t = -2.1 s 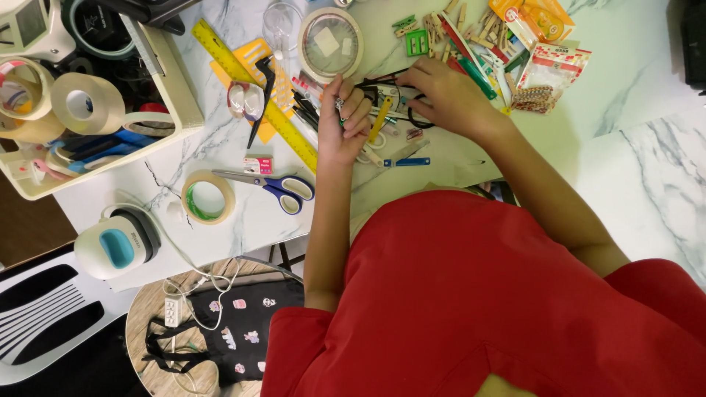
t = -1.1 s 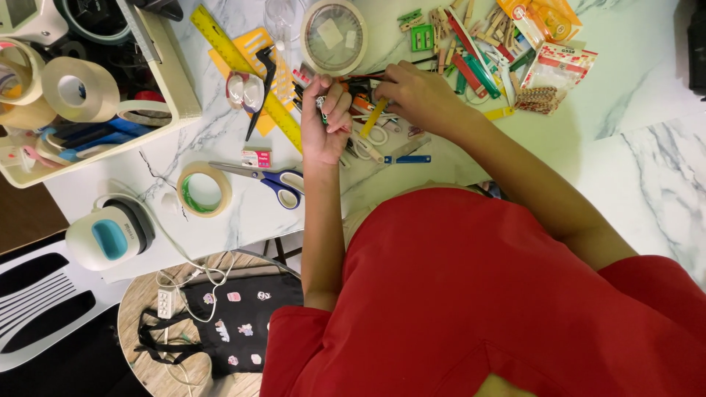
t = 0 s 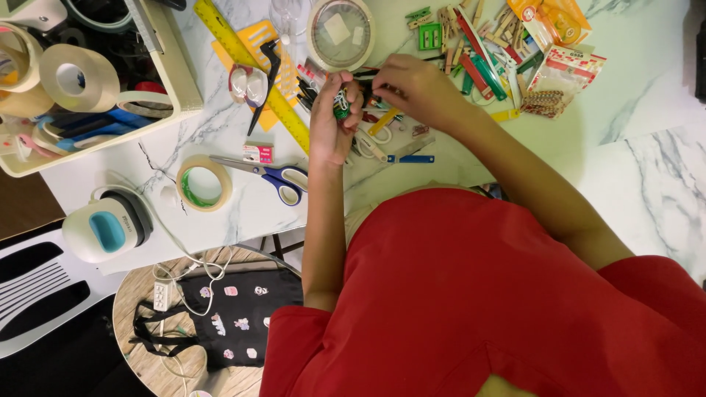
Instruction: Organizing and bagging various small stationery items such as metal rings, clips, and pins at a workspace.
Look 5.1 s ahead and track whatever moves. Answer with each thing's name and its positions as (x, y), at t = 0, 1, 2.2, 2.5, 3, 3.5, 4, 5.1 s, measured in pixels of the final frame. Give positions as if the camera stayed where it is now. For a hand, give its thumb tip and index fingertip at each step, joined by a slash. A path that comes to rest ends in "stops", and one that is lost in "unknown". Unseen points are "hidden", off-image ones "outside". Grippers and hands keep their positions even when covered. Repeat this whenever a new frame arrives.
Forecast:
bunch of colorful paper clips: (341, 106) (364, 103) (376, 99) (373, 100) (371, 98) (380, 100) (406, 90) (651, 114)
left hand: (334, 77)/(347, 79) (359, 66)/(362, 88) (369, 69)/(381, 81) (367, 71)/(378, 84) (367, 71)/(376, 83) (378, 73)/(388, 83) (395, 64)/(412, 62) (643, 62)/(659, 49)
right hand: (379, 97)/(380, 89) (426, 131)/(429, 124) (424, 107)/(424, 98) (425, 98)/(425, 91) (416, 118)/(420, 111) (422, 108)/(426, 107) (446, 90)/(456, 85) (679, 105)/(676, 83)

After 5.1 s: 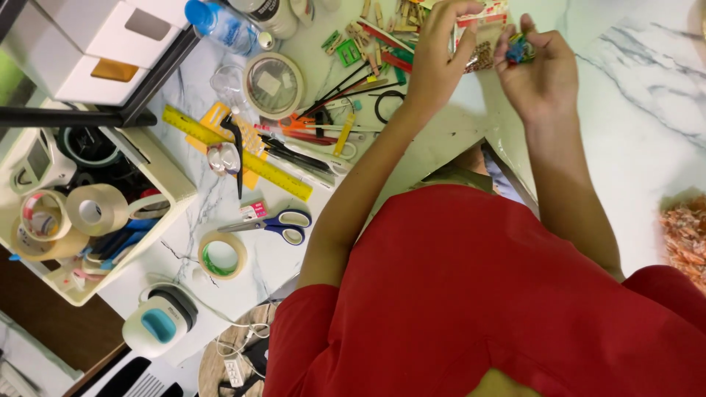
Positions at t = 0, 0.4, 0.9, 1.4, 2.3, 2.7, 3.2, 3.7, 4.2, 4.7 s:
bunch of colorful paper clips: (518, 51) (544, 54) (548, 42) (497, 42) (472, 68) (471, 68) (458, 75) hidden hidden hidden
small clear plastic bag with red and white header: (483, 35) (489, 38) (481, 52) (464, 65) (459, 72) (456, 74) (445, 78) (439, 80) (434, 84) (432, 85)
left hand: (469, 24)/(474, 9) (495, 78)/(504, 27) (491, 41)/(486, 32) (458, 78)/(463, 66) (455, 89)/(452, 82) (456, 90)/(452, 84) (446, 94)/(443, 85) (444, 80)/(440, 58) (434, 84)/(434, 76) (424, 73)/(424, 67)
right hand: (532, 34)/(522, 17) (555, 44)/(560, 18) (556, 38)/(555, 11) (487, 48)/(481, 31) (498, 80)/(507, 60) (496, 72)/(500, 66) (477, 60)/(472, 54) (457, 72)/(455, 58) (446, 90)/(444, 66) (448, 76)/(443, 64)

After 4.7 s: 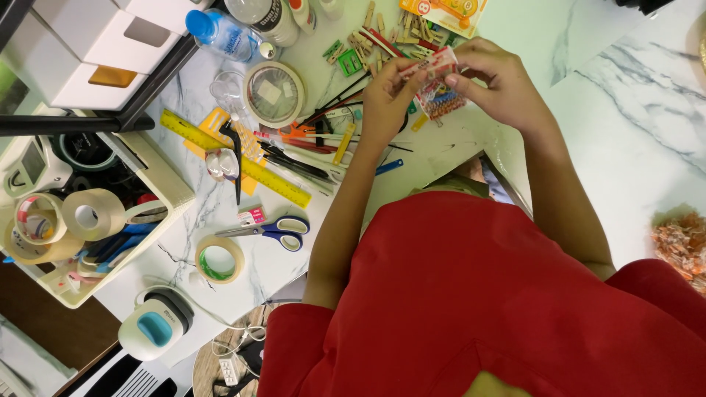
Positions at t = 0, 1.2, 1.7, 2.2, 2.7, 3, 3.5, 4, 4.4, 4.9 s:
small clear plastic bag with red and white header: (438, 85) (421, 76) (422, 72) (431, 78) (433, 72) (439, 70) (451, 74) (447, 73) (437, 58) (458, 40)
left hand: (424, 76)/(424, 70) (405, 59)/(414, 53) (405, 59)/(404, 52) (417, 62)/(414, 45) (418, 73)/(408, 77) (430, 80)/(422, 47) (441, 82)/(436, 63) (434, 66)/(437, 75) (429, 54)/(407, 44) (458, 78)/(457, 18)
right hand: (447, 81)/(442, 68) (442, 77)/(441, 68) (443, 68)/(448, 67) (442, 65)/(444, 65) (436, 71)/(445, 62) (446, 71)/(459, 63) (453, 71)/(468, 63) (447, 63)/(454, 59) (438, 54)/(437, 45) (465, 48)/(463, 31)

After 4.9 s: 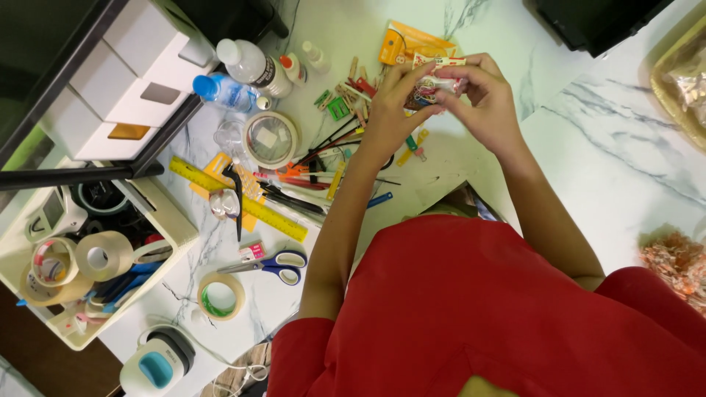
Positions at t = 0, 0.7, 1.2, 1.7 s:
small clear plastic bag with red and white header: (437, 82) (448, 35) outside outside
left hand: (441, 114)/(434, 64) (453, 47)/(441, 13) outside outside
right hand: (444, 88)/(440, 74) (448, 52)/(459, 28) outside outside

